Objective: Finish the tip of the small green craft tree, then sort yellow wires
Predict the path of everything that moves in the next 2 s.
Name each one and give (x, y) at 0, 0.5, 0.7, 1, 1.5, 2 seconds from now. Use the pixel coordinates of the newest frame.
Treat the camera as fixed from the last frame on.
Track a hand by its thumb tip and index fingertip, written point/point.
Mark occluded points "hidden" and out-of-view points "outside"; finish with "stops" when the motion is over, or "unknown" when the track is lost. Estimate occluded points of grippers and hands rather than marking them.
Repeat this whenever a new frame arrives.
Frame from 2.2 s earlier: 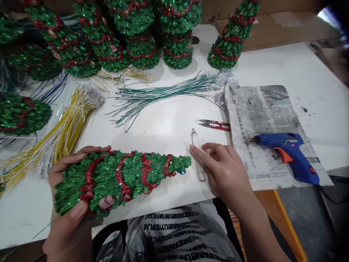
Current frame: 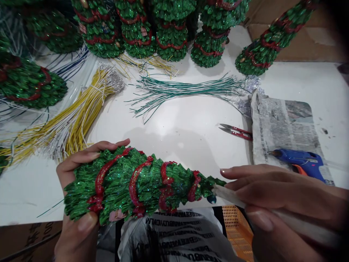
white-handled craft knife: (275, 217) (272, 217) (273, 217) (276, 217) (276, 213) (280, 206)
left hand: (95, 216)/(99, 159) (98, 211)/(94, 161) (88, 217)/(97, 160) (93, 216)/(97, 160) (97, 210)/(99, 161) (97, 205)/(99, 158)
right hand: (245, 206)/(238, 205) (249, 203)/(229, 200) (246, 204)/(232, 202) (247, 210)/(232, 203) (251, 203)/(235, 203) (240, 201)/(238, 203)

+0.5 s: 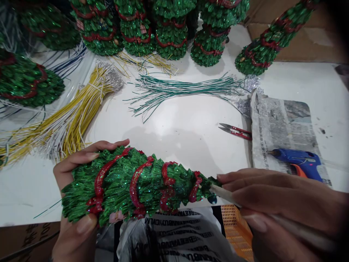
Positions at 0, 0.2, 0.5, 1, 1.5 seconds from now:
white-handled craft knife: (273, 217) (273, 217) (277, 217) (278, 213) (281, 206)
left hand: (96, 213)/(92, 161) (86, 219)/(95, 160) (90, 218)/(95, 160) (95, 211)/(97, 161) (95, 206)/(97, 157)
right hand: (249, 203)/(229, 200) (246, 204)/(233, 202) (247, 210)/(233, 203) (252, 203)/(236, 203) (240, 201)/(238, 203)

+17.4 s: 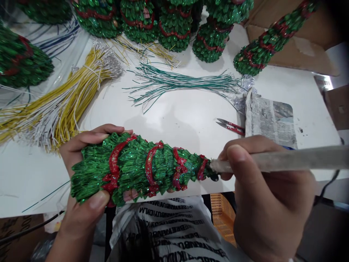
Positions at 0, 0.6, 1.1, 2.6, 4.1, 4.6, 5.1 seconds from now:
small green craft tree with red garland: (141, 168) (146, 169) (147, 163) (156, 101) (147, 86) (146, 88) (146, 90)
white-handled craft knife: (265, 155) (256, 130) (231, 116) (213, 99) (196, 139) (195, 136) (199, 130)
left hand: (117, 193)/(104, 142) (125, 188)/(110, 144) (120, 184)/(112, 136) (187, 131)/(184, 106) (180, 116)/(164, 101) (179, 118)/(164, 102) (178, 123)/(163, 104)

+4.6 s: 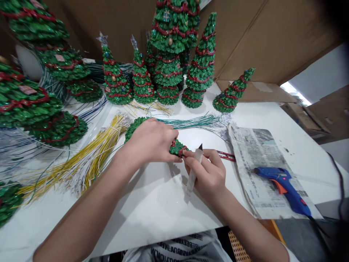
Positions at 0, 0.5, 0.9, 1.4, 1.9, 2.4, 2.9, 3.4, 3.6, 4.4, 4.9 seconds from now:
small green craft tree with red garland: (155, 139) (155, 140) (155, 140) (154, 140) (154, 140) (155, 140) (154, 140) (153, 140) (155, 143) (159, 148) (159, 146)
white-handled craft knife: (194, 170) (197, 164) (202, 163) (201, 164) (197, 162) (202, 161) (198, 165) (197, 162) (198, 166) (195, 162) (195, 162)
red thread snips: (225, 155) (225, 155) (225, 155) (225, 155) (225, 155) (225, 155) (225, 155) (225, 155) (225, 155) (225, 155) (218, 161)
left hand: (180, 156)/(168, 146) (180, 160)/(167, 146) (181, 157)/(168, 145) (182, 157)/(169, 143) (181, 155)/(169, 144) (183, 154)/(170, 143) (182, 153)/(170, 142) (180, 155)/(168, 144) (181, 158)/(170, 147) (183, 161)/(177, 152) (186, 164)/(176, 152)
right hand: (188, 158)/(182, 164) (188, 156)/(188, 160) (187, 154)/(194, 156) (188, 154)/(192, 158) (190, 154)/(190, 158) (190, 152)/(192, 155) (191, 155)/(186, 160) (192, 157)/(190, 159) (191, 160)/(191, 162) (225, 156)/(223, 146) (220, 160)/(220, 160)

